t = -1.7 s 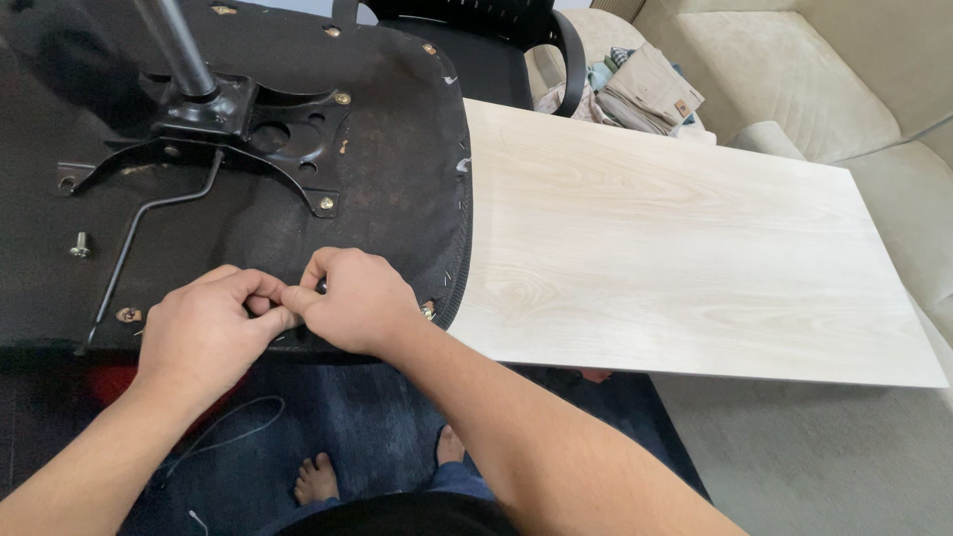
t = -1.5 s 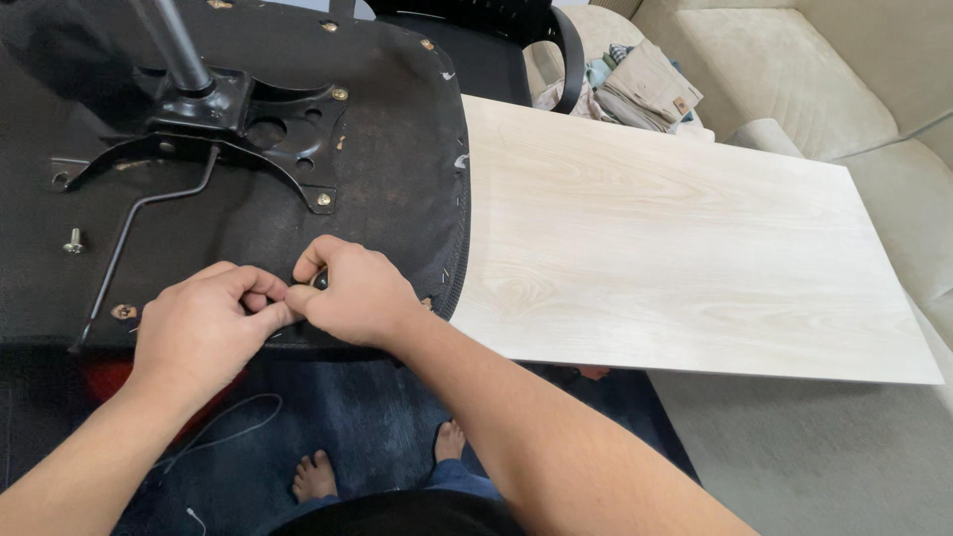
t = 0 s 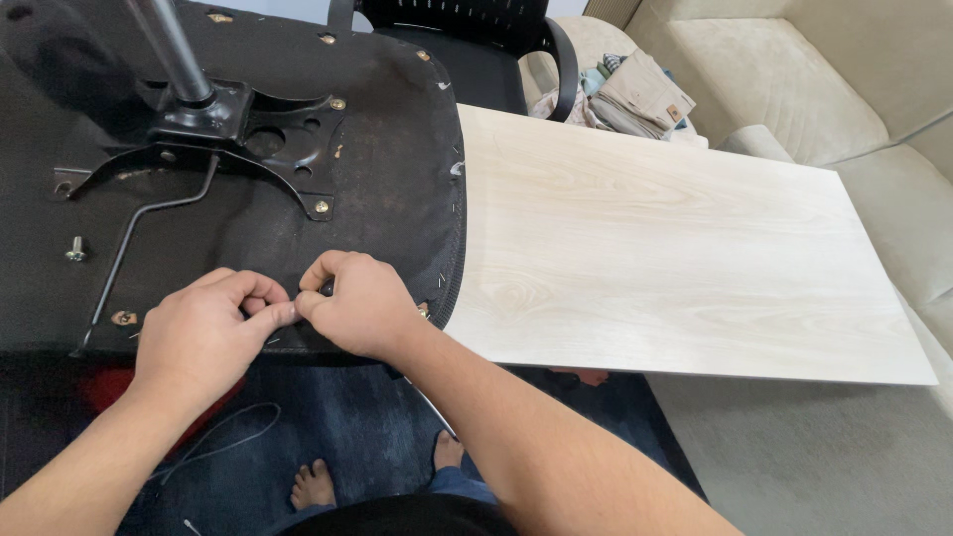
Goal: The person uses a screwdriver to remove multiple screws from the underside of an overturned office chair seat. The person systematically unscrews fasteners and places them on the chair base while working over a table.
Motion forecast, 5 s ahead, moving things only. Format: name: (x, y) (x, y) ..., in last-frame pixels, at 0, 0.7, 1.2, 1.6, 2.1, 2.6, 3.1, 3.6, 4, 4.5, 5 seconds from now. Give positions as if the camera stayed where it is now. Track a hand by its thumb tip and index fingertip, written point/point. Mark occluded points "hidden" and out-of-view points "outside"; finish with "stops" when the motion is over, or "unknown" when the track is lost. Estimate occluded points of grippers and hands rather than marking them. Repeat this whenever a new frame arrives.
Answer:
black-handled screwdriver: (396, 372) (390, 376) (377, 381) (385, 364) (384, 370) (375, 383) (333, 407) (321, 402) (368, 308) (388, 250) (337, 291)
long silver bolt: (295, 308) (188, 261) (196, 292) stops
black office chair seat: (204, 176) (204, 176) (204, 176) (204, 176) (189, 178) (191, 175) (177, 167) (171, 167) (173, 169) (177, 176) (177, 176)
left hand: (294, 311)/(276, 311) (207, 259)/(189, 260) (264, 299)/(236, 270) (299, 331)/(256, 294) (255, 320)/(173, 294) (242, 315)/(166, 282) (198, 309)/(132, 266) (203, 292)/(131, 263) (207, 295)/(150, 254) (332, 335)/(331, 321) (346, 338)/(335, 332)
right hand: (300, 301)/(312, 287) (296, 303)/(315, 305) (296, 321)/(317, 304) (336, 290)/(345, 279) (331, 298)/(341, 288) (317, 315)/(325, 304) (272, 337)/(281, 324) (276, 315)/(283, 307) (406, 206)/(413, 214) (378, 127)/(390, 133) (254, 189)/(272, 196)

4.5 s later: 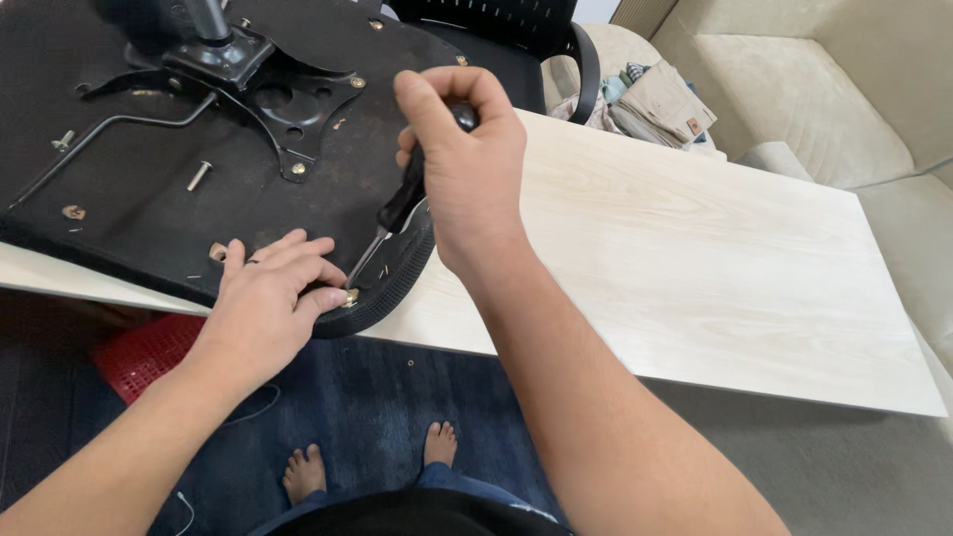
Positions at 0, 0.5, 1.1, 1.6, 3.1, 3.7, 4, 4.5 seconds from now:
black-handled screwdriver: (402, 205) (350, 225) (340, 232) (314, 159) (259, 203) (316, 196) (311, 198) (306, 206)
left hand: (338, 297)/(339, 285) (351, 299)/(342, 294) (354, 307)/(337, 292) (348, 316)/(330, 304) (356, 311)/(343, 291) (358, 306)/(333, 295) (358, 297)/(342, 278) (340, 251)/(338, 227)
right hand: (405, 80)/(414, 91) (282, 110)/(298, 124) (246, 131)/(259, 136) (228, 157)/(239, 158) (206, 173)/(171, 128) (272, 122)/(246, 75) (255, 135)/(245, 81) (255, 108)/(236, 70)

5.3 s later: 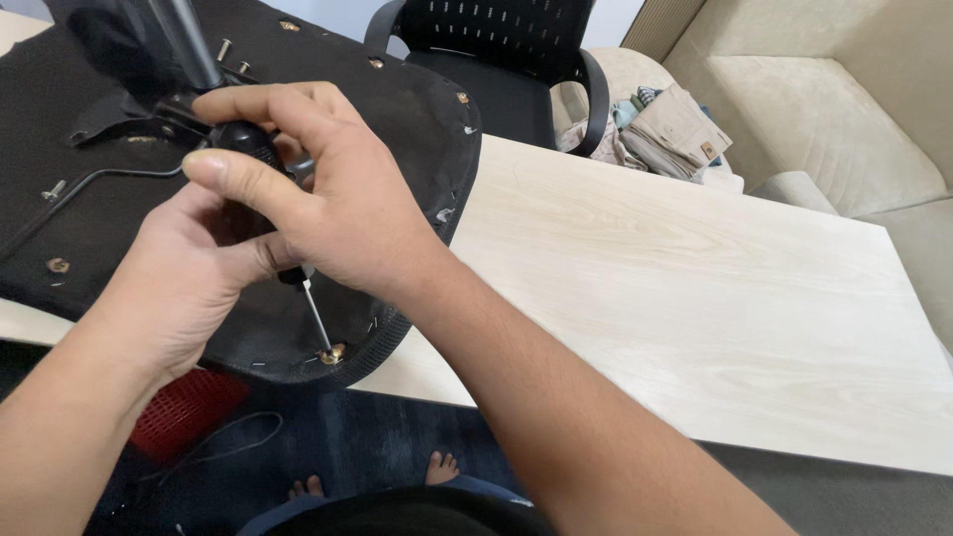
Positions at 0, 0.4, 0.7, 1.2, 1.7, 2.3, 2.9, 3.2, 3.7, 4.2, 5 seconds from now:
black-handled screwdriver: (283, 261) (280, 250) (286, 257) (286, 251) (274, 245) (277, 260) (312, 210) (313, 230) (291, 235) (279, 237) (264, 253)
brass-headed screw: (334, 353) (334, 353) (334, 353) (334, 353) (334, 353) (334, 353) (332, 335) stops
left hand: (304, 231)/(292, 193) (288, 212)/(285, 186) (293, 215)/(283, 173) (299, 219)/(281, 181) (286, 208)/(276, 176) (291, 237)/(276, 188) (337, 356)/(335, 315) (338, 348)/(334, 321) (339, 340)/(331, 328) (338, 343)/(331, 336) (335, 343)/(329, 336)
right hand: (211, 172)/(209, 112) (219, 153)/(198, 100) (224, 150)/(210, 98) (234, 147)/(214, 83) (209, 133)/(181, 73) (204, 164)/(196, 115) (280, 115)/(273, 76) (285, 143)/(275, 104) (257, 152)/(237, 105) (252, 160)/(201, 122) (185, 170)/(148, 147)

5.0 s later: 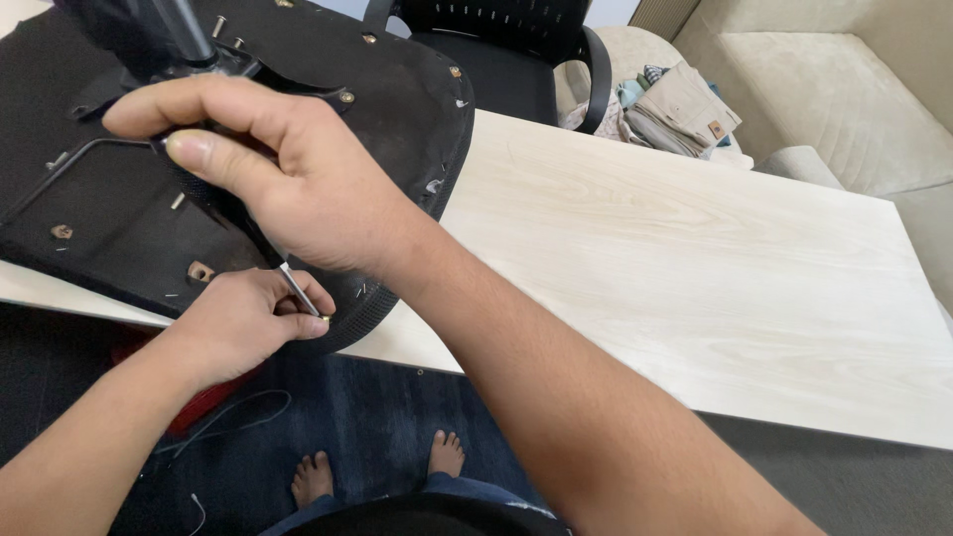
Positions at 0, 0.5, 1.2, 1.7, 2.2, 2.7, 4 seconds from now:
black-handled screwdriver: (243, 226) (233, 215) (240, 221) (246, 212) (274, 247) (259, 249) (290, 236)
left hand: (327, 323)/(322, 317) (336, 326)/(323, 320) (340, 325)/(325, 323) (341, 320)/(321, 320) (274, 258)/(286, 242) (264, 258)/(266, 243) (331, 238)/(301, 211)
right hand: (157, 139)/(120, 116) (144, 111)/(106, 102) (124, 96)/(110, 86) (156, 88)/(136, 80) (167, 96)/(159, 79) (186, 125)/(163, 110) (200, 143)/(212, 94)

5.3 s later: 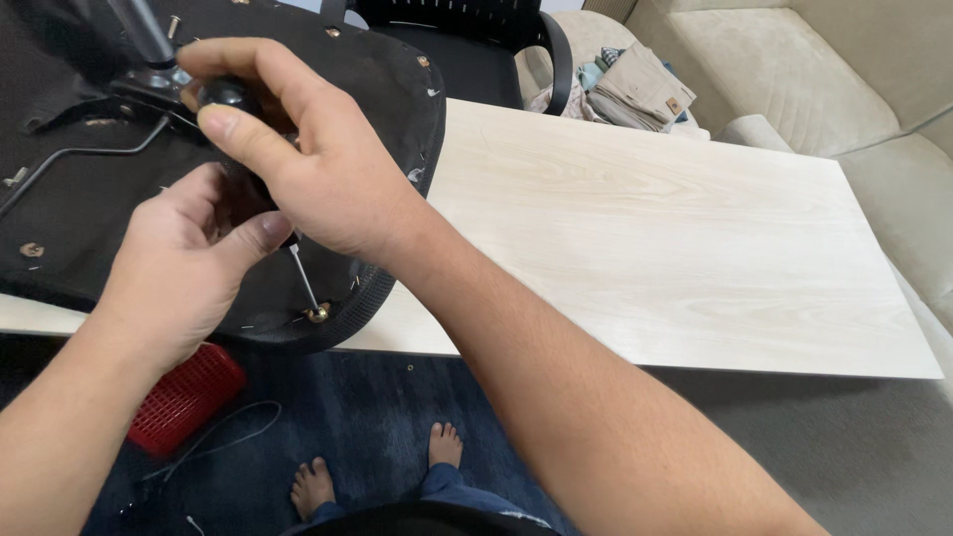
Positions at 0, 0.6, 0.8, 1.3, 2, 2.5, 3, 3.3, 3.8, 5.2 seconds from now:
black-handled screwdriver: (276, 217) (270, 237) (272, 234) (274, 232) (268, 218) (263, 231) (269, 232) (273, 229) (284, 233) (387, 317)
left hand: (288, 218)/(283, 191) (302, 222)/(279, 183) (306, 223)/(282, 178) (304, 224)/(295, 189) (286, 211)/(265, 184) (286, 211)/(258, 166) (283, 210)/(264, 181) (277, 200)/(269, 175) (290, 209)/(260, 174) (347, 325)/(309, 316)
right hand: (189, 107)/(185, 68) (176, 143)/(184, 72) (188, 126)/(185, 61) (192, 108)/(180, 61) (185, 133)/(197, 57) (167, 139)/(168, 71) (176, 139)/(173, 76) (208, 108)/(187, 62) (202, 129)/(197, 89) (306, 282)/(340, 298)

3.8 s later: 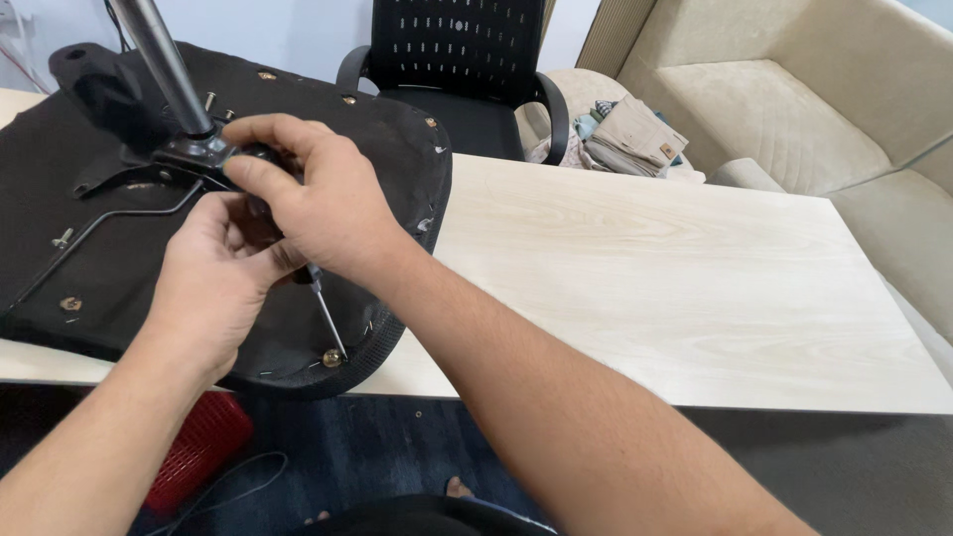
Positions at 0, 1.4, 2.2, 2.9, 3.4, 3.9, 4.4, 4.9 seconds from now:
black-handled screwdriver: (301, 261) (393, 342) hidden hidden hidden hidden hidden hidden
brass-headed screw: (332, 359) hidden hidden hidden (330, 346) stops
left hand: (306, 239)/(280, 208) (355, 351)/(318, 342) (325, 373)/(319, 332) (327, 372)/(327, 331) (327, 367)/(326, 324) stops
right hand: (234, 167)/(230, 133) (318, 308)/(349, 324) (324, 352)/(330, 329) (330, 360)/(324, 353) (333, 355)/(321, 330) (329, 352)/(328, 327) (330, 349)/(335, 332) (333, 351)/(346, 333)

